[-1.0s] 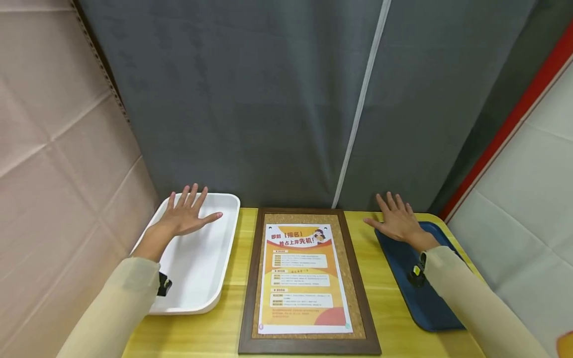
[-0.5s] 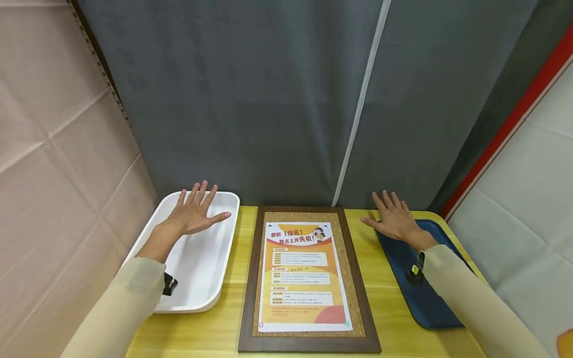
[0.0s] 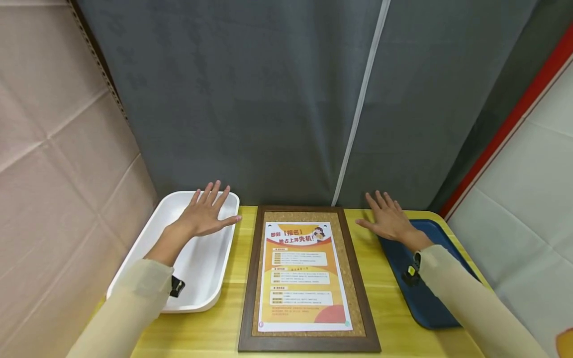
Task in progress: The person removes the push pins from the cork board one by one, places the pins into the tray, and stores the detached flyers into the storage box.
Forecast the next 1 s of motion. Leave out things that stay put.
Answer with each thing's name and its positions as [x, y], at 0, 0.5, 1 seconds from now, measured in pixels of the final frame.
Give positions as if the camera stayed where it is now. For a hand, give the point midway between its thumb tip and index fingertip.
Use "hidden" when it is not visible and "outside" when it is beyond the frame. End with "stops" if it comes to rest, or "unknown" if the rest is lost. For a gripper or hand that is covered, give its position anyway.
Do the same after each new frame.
left hand: [231, 203] [247, 211] [260, 219]

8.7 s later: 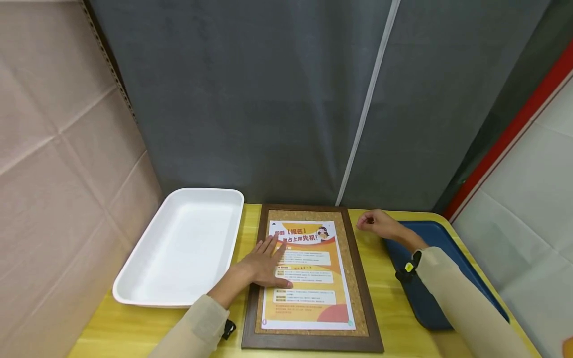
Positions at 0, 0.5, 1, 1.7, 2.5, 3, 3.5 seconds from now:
dark push pin: hidden [372, 227] [383, 229] [390, 234] stops

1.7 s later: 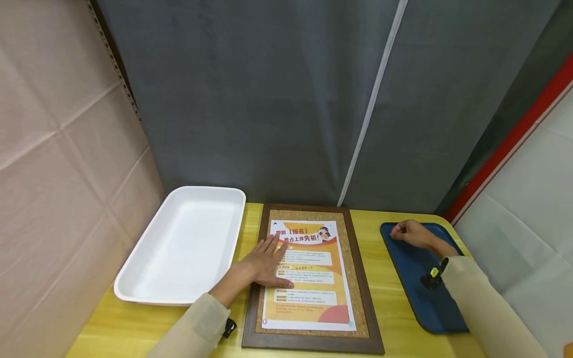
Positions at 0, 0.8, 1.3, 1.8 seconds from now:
right hand: [395, 239] [396, 241] [395, 236] [388, 225]

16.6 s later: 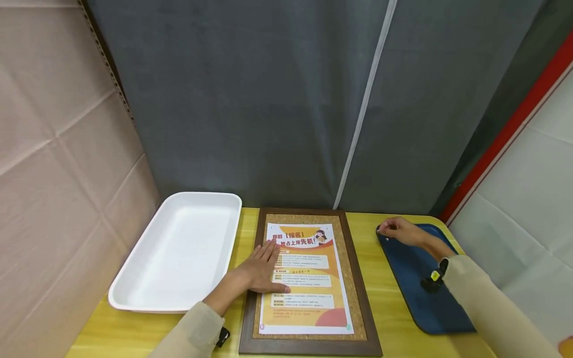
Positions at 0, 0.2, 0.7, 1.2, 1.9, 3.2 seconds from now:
dark push pin: hidden [384, 232] [391, 236] [393, 239] stops

